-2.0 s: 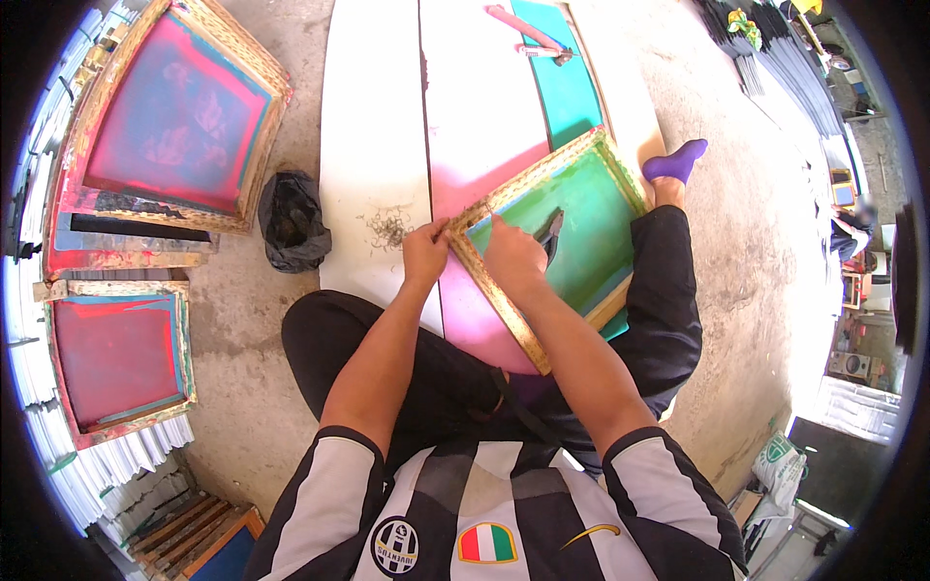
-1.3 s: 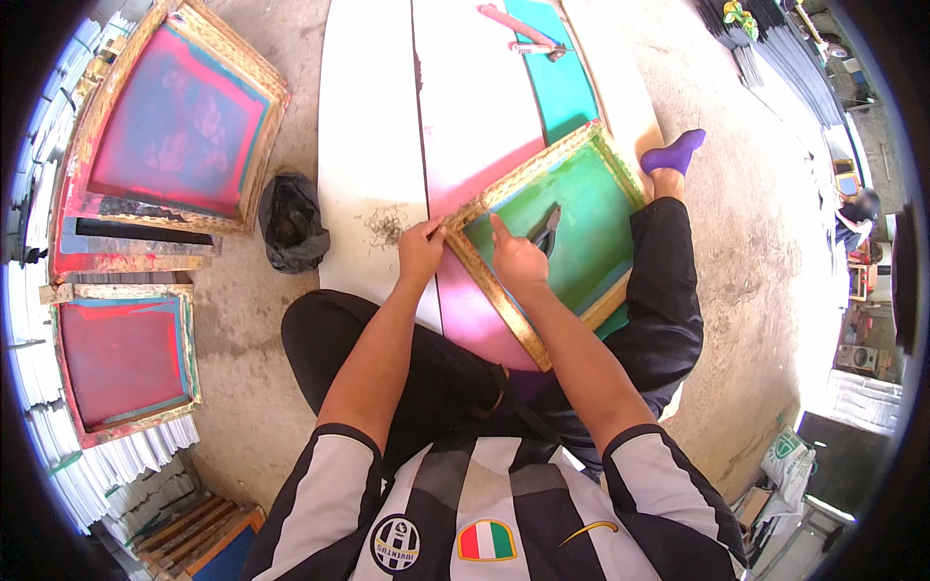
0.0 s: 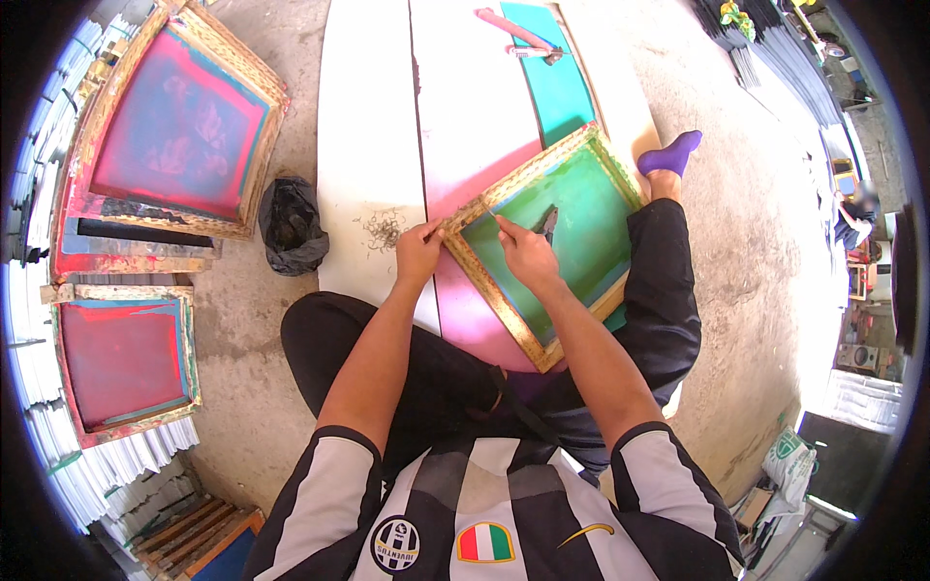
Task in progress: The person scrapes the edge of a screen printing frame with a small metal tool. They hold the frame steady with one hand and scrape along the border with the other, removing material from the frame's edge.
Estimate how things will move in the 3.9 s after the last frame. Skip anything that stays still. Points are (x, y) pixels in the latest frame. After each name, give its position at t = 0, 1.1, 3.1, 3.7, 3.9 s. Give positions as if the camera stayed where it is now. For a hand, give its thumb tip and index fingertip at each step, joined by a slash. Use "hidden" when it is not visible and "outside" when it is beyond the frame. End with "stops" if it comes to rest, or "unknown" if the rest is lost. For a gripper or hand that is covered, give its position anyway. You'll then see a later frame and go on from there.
small metal scraping tool: (497, 218) (492, 217) (475, 233) stops
right hand: (504, 235)/(501, 218) (502, 239)/(496, 218) (482, 256)/(482, 237) (483, 254)/(483, 239) (469, 251)/(479, 243)

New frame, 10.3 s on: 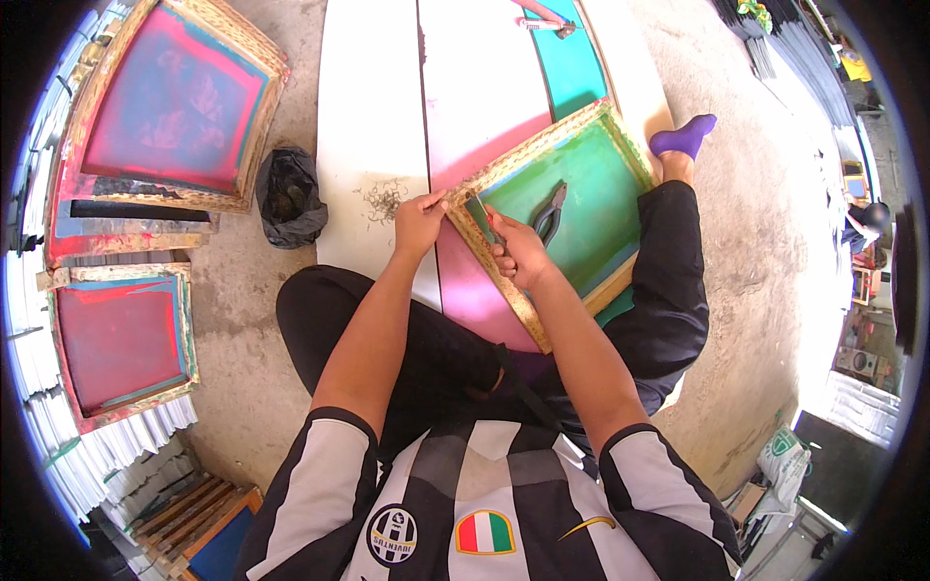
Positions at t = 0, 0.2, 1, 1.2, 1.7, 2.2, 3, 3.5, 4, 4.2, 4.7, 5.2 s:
small metal scraping tool: (487, 216) (486, 207) (483, 207) (484, 213) (492, 206) (491, 198) stops
right hand: (495, 221)/(487, 213) (493, 223)/(493, 205) (487, 230)/(490, 210) (491, 226)/(489, 212) (498, 219)/(495, 205) (501, 217)/(499, 200) (494, 206)/(493, 191) (496, 215)/(494, 199) (501, 216)/(499, 200) (503, 219)/(501, 201) (501, 215)/(500, 192) (503, 224)/(501, 204)

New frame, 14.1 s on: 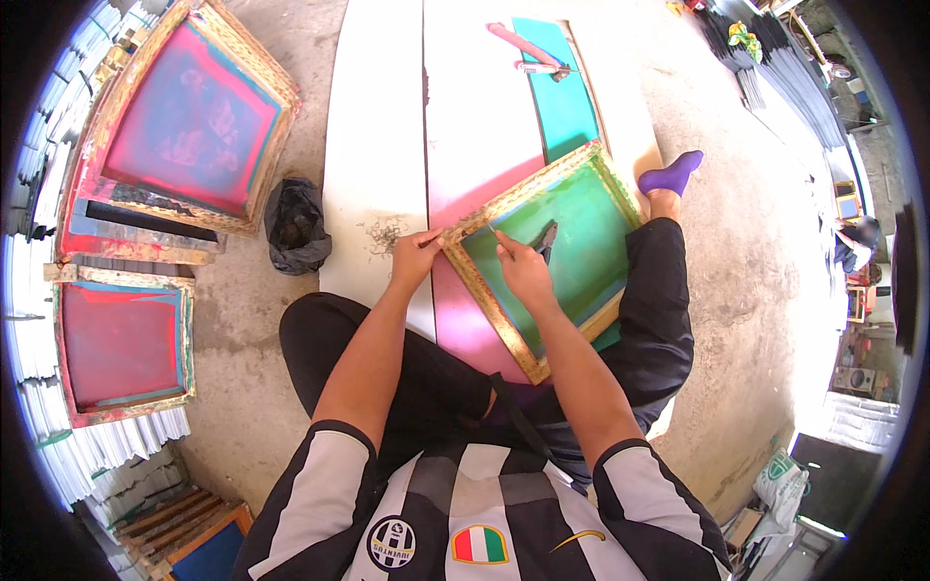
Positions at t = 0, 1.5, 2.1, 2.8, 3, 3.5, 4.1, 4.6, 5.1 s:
right hand: (502, 248)/(502, 228) (498, 245)/(491, 238) (501, 253)/(501, 234) (498, 257)/(502, 238) (499, 251)/(498, 245) (498, 258)/(497, 239) (495, 250)/(494, 234) (492, 262)/(492, 250) (494, 253)/(499, 230)

